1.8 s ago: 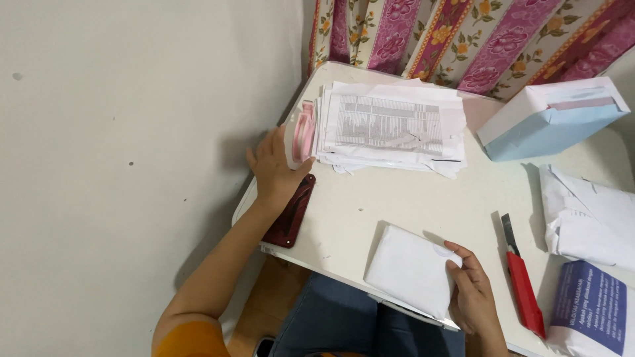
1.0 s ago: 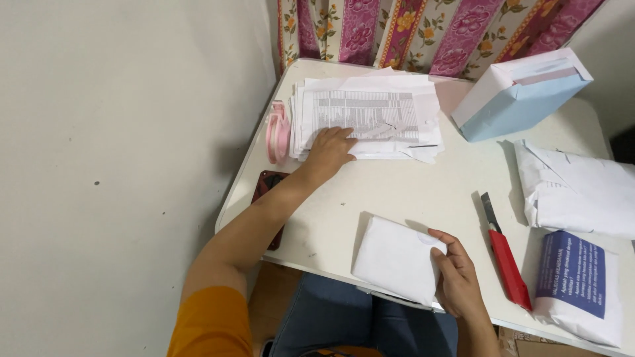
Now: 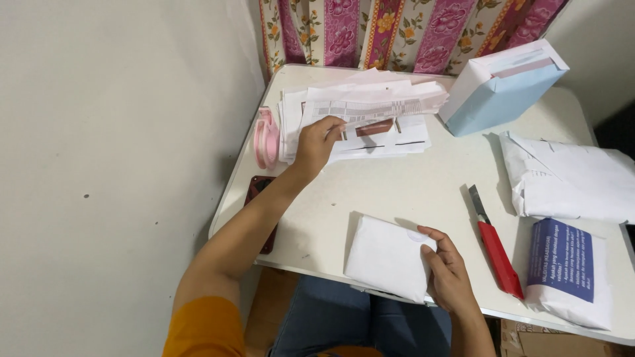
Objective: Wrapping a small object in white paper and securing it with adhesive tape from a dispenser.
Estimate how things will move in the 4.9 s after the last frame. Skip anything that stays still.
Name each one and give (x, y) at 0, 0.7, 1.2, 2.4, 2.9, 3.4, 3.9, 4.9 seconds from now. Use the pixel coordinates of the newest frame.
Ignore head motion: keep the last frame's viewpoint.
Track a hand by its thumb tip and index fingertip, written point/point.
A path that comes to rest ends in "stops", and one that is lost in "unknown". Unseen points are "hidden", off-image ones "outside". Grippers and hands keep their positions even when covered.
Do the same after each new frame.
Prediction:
small white wrapped packet: (390, 258) (428, 299) (469, 310) (407, 246) (362, 231) (359, 240) (362, 240) (365, 240)
white paper sheet with printed table: (375, 105) (412, 184) (366, 222) (380, 221) (378, 231) (378, 238) (377, 239) (380, 230)
left hand: (341, 127)/(345, 126) (334, 190)/(341, 203) (318, 210)/(312, 223) (349, 215)/(345, 184) (347, 287)/(342, 249) (342, 285)/(347, 279) (337, 283)/(342, 262) (343, 257)/(345, 255)
right hand: (425, 248)/(416, 231) (469, 286)/(470, 268) (542, 315)/(548, 291) (466, 239)/(469, 216) (403, 238)/(410, 209) (390, 270)/(387, 245) (391, 270)/(389, 243) (452, 288)/(411, 250)

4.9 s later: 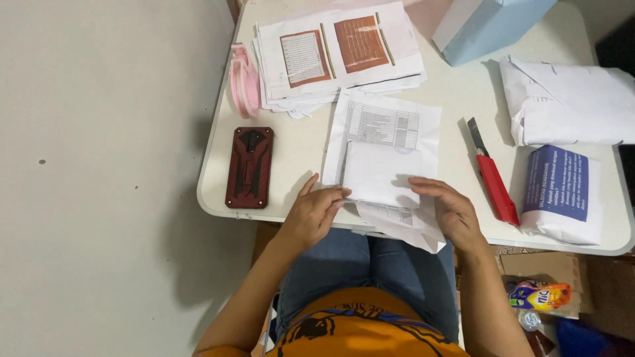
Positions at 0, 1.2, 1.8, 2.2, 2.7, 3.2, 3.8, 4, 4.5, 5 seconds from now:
small white wrapped packet: (384, 175) (366, 151) (366, 151) (366, 151) (366, 151) (366, 151) (366, 151) (366, 151) (366, 151) hidden
white paper sheet with printed table: (385, 169) (381, 158) (385, 161) (383, 158) (383, 159) (380, 156) (380, 160) (379, 158) (377, 157) (370, 172)
left hand: (343, 203)/(345, 201) (345, 200)/(349, 196) (350, 174)/(345, 180) (350, 172)/(342, 179) (351, 168)/(342, 166) (365, 189)/(362, 168) (409, 233)/(396, 192) (408, 233)/(396, 194) (409, 235)/(395, 190) (408, 228)/(392, 187)
right hand: (459, 221)/(413, 189) (420, 210)/(417, 205) (428, 184)/(432, 185) (422, 174)/(429, 143) (379, 172)/(381, 149) (375, 172)/(379, 148) (384, 141)/(384, 135) (392, 116)/(388, 98) (391, 111)/(389, 97) (397, 155)/(387, 153)

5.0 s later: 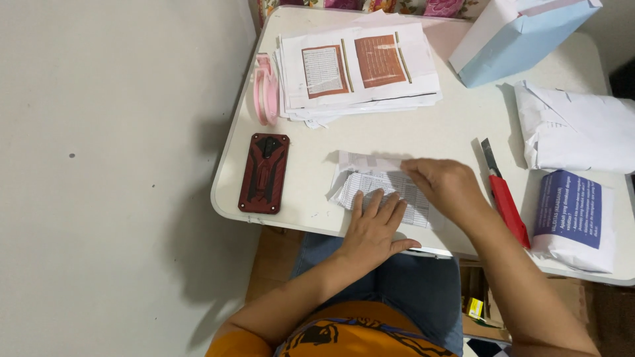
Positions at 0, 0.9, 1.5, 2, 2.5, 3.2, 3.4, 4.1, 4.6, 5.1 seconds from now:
white paper sheet with printed table: (385, 186) (394, 187) (394, 190) (391, 186) (391, 190) (391, 189) (391, 190) (383, 188) (367, 189) (387, 189)
pink tape dispenser: (265, 91) (265, 91) (265, 91) (265, 91) (265, 91) (265, 91) (265, 91) (265, 91) (266, 86) (311, 78)
left hand: (420, 245)/(405, 203) (386, 208)/(400, 192) (391, 210)/(402, 199) (389, 207)/(397, 200) (345, 197)/(334, 169) (334, 202)/(336, 163) (376, 216)/(385, 195) (385, 197)/(382, 202) (380, 198)/(381, 198) (385, 199)/(379, 204)
right hand: (413, 172)/(403, 169) (420, 212)/(408, 203) (440, 199)/(461, 181) (395, 217)/(395, 197) (395, 218)/(394, 202) (395, 218)/(394, 203) (395, 219)/(395, 201) (335, 144)/(331, 139) (240, 101)/(279, 50) (312, 93)/(338, 18)

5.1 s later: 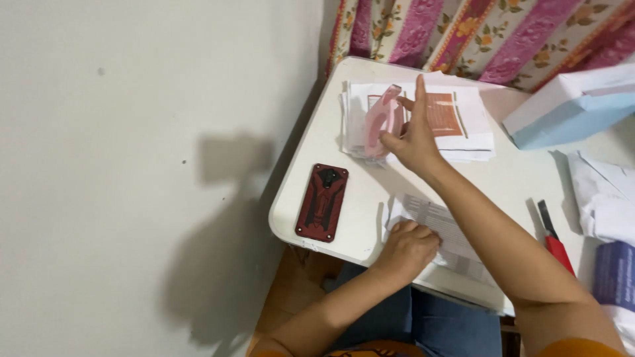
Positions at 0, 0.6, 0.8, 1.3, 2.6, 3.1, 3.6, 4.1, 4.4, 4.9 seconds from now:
pink tape dispenser: (383, 123) (492, 174) (486, 173) (489, 176) (492, 177) (469, 184) (469, 188) (468, 190) (471, 190) (473, 192)
left hand: (438, 245)/(431, 250) (438, 245)/(443, 244) (442, 245)/(445, 244) (442, 246)/(446, 245) (442, 247)/(446, 246) (439, 230)/(439, 216) (448, 218)/(452, 189) (448, 217)/(449, 195) (451, 218)/(449, 194) (450, 219)/(451, 199)
right hand: (386, 137)/(425, 78) (491, 188)/(552, 151) (487, 184)/(539, 158) (499, 190)/(546, 156) (513, 191)/(545, 136) (496, 203)/(499, 171) (494, 207)/(494, 182) (497, 189)/(499, 194) (502, 186)/(501, 191) (513, 188)/(506, 189)

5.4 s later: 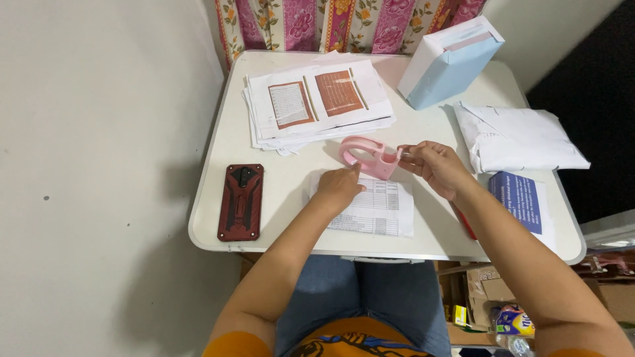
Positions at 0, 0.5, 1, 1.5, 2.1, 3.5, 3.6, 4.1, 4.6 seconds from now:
white paper sheet with printed table: (364, 204) (365, 205) (364, 205) (363, 206) (356, 208) (333, 213) stops
left hand: (360, 188)/(356, 168) (361, 188)/(356, 168) (360, 188)/(356, 168) (358, 188)/(356, 168) (360, 203)/(357, 179) (351, 247)/(337, 225) (352, 242)/(339, 224) (355, 242)/(340, 223) (358, 253)/(341, 223)
right hand: (408, 150)/(409, 158) (406, 155)/(412, 161) (403, 156)/(411, 158) (407, 169)/(415, 167) (390, 203)/(408, 181) (367, 275)/(374, 257) (365, 266)/(379, 245) (368, 258)/(382, 241) (378, 269)/(378, 249)

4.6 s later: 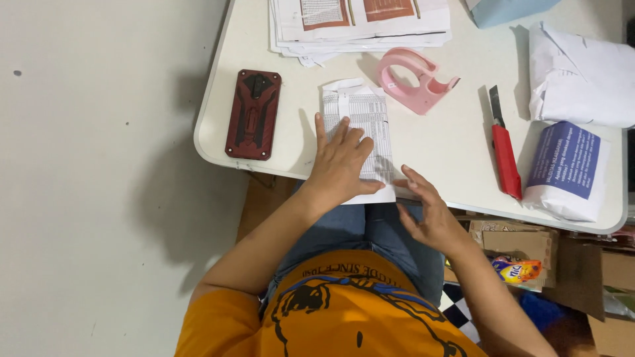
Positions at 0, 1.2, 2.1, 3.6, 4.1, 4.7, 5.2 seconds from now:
left hand: (379, 186)/(366, 152) (375, 191)/(364, 154) (373, 193)/(364, 155) (350, 198)/(357, 152) (336, 189)/(354, 152) (333, 187)/(358, 152) (335, 193)/(357, 151)
right hand: (397, 205)/(405, 185) (382, 208)/(381, 189) (397, 202)/(383, 183) (379, 189)/(404, 138) (331, 213)/(337, 196) (340, 196)/(378, 172) (362, 194)/(410, 167)

